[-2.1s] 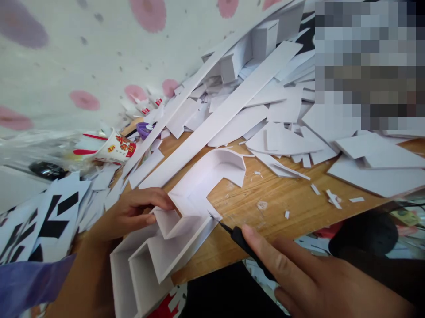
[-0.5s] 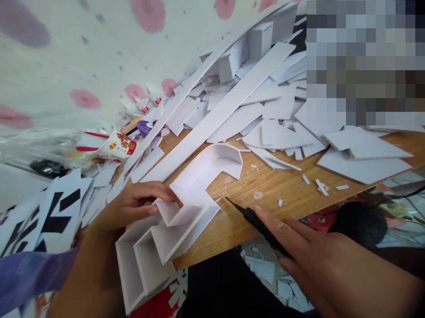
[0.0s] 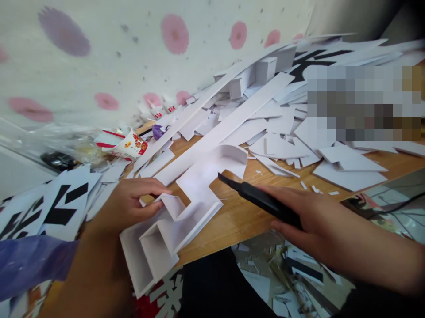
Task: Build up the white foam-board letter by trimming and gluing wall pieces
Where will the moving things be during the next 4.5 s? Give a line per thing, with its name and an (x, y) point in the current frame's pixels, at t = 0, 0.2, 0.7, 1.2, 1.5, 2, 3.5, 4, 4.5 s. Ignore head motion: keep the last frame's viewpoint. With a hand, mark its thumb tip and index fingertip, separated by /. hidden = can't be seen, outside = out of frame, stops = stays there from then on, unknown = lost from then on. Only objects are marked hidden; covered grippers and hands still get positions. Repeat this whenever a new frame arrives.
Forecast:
white foam-board letter: (189, 210) (188, 222) (176, 208) (174, 209) (183, 208) (187, 218) (191, 231) (187, 230) (185, 255)
black utility knife: (264, 201) (269, 201) (231, 228) (319, 194) (256, 249) (302, 159) (298, 163) stops
left hand: (165, 200)/(172, 198) (148, 209)/(158, 205) (145, 197)/(153, 194) (148, 199)/(156, 196) (154, 197)/(161, 196) (158, 201)/(166, 198) (166, 215)/(174, 206) (155, 209)/(158, 210) (169, 212)/(172, 212)
right hand: (273, 220)/(251, 194) (266, 224)/(255, 214) (252, 228)/(235, 229) (311, 196)/(290, 210) (277, 254)/(240, 239) (301, 180)/(292, 169) (222, 225)/(222, 230) (226, 231)/(219, 229) (260, 219)/(247, 203)

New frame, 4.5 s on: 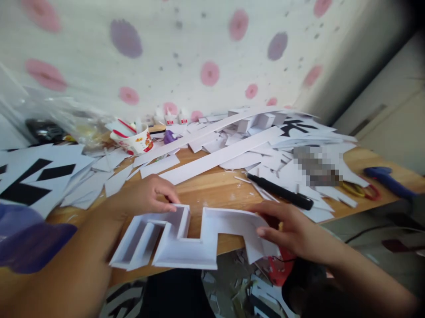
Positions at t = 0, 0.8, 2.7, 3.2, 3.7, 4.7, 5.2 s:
white foam-board letter: (196, 247) (220, 213) (229, 227) (223, 224) (219, 206) stops
long white foam-board strip: (224, 154) (227, 153) outside outside outside hidden outside
left hand: (179, 209)/(180, 211) (172, 177)/(173, 171) outside outside/(194, 307) outside/(198, 273) (218, 307)/outside outside
right hand: (259, 227)/(249, 214) (275, 212)/(266, 208) (374, 298)/outside (261, 247)/(249, 233) (261, 216)/(249, 206) (259, 214)/(247, 207) (262, 206)/(249, 193)

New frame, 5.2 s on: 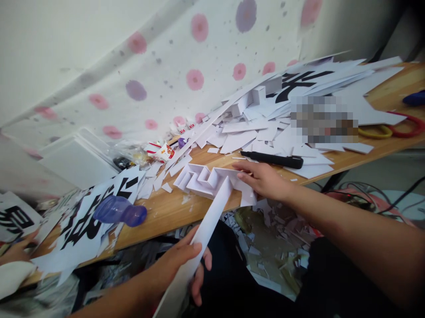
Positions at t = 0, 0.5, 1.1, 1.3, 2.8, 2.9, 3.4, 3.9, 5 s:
black utility knife: (273, 159) (273, 159) (273, 159) (273, 159) (273, 159) (273, 159) (264, 155) (262, 145) (241, 213)
long white foam-board strip: (198, 245) (199, 254) (202, 244) (206, 241) (207, 234) (207, 235) (209, 236) (207, 241) (200, 245)
left hand: (205, 241)/(212, 254) (204, 264)/(210, 238) (205, 268)/(203, 237) (207, 271)/(205, 232) (198, 262)/(199, 227) stops
right hand: (238, 174)/(232, 168) (240, 183)/(237, 183) (238, 188)/(235, 185) (237, 188)/(234, 184) (237, 189)/(235, 184) (236, 190)/(234, 186) (263, 158)/(263, 148) (261, 153)/(256, 137) (223, 220)/(214, 204)

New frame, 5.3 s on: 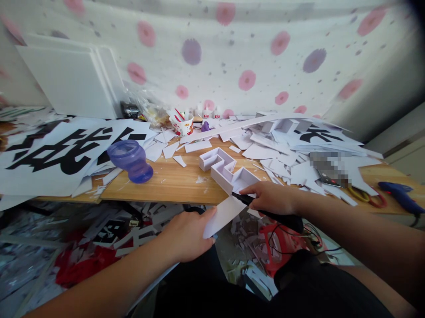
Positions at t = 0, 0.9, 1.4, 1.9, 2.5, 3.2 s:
black utility knife: (270, 210) (289, 238) (281, 172) (277, 174) stops
long white foam-board strip: (212, 224) (217, 225) (217, 223) (233, 228) (239, 234) (226, 239)
left hand: (211, 239)/(214, 207) (204, 240)/(214, 209) (189, 239)/(209, 214) (203, 235)/(226, 209) (208, 241)/(232, 214) (198, 245)/(225, 215)
right hand: (253, 208)/(238, 197) (307, 254)/(269, 223) (287, 183)/(284, 169) (270, 186)/(259, 191) (278, 204)/(264, 206) (269, 204)/(266, 209)

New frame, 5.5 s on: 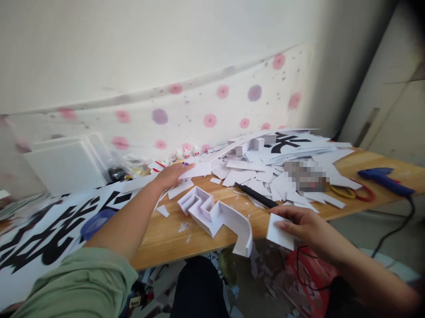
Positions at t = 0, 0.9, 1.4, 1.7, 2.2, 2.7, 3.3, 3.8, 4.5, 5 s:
long white foam-board strip: (163, 179) (160, 189) stops
small white foam-board piece: (282, 231) (225, 199) (195, 191) (198, 183) (198, 187) (205, 192) (205, 193) (204, 192) (202, 190) (201, 187)
blue hot glue gun: (383, 178) hidden hidden hidden (265, 190) (264, 201) (258, 198) (256, 199) (257, 204) (259, 208)
left hand: (184, 180)/(192, 167) (229, 197)/(226, 194) (197, 190)/(196, 185) (198, 183)/(200, 174) (195, 186)/(195, 186) (200, 190)/(202, 193) (199, 190)/(200, 193) (199, 191)/(200, 193) (197, 189)/(197, 192) (196, 188)/(196, 190)

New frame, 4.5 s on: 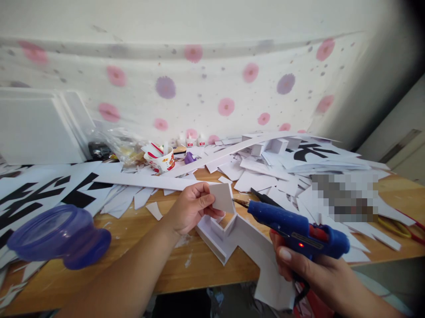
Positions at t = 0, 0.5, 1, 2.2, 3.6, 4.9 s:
small white foam-board piece: (222, 197) (220, 193) (218, 194) (226, 194) (215, 187) (220, 189)
blue hot glue gun: (297, 231) (299, 236) (298, 238) (340, 274) (286, 248) (304, 213)
right hand: (275, 246)/(275, 253) (277, 254)/(277, 262) (278, 257)/(281, 264) (304, 279)/(298, 260) (266, 255)/(270, 256) (281, 232)/(275, 231)

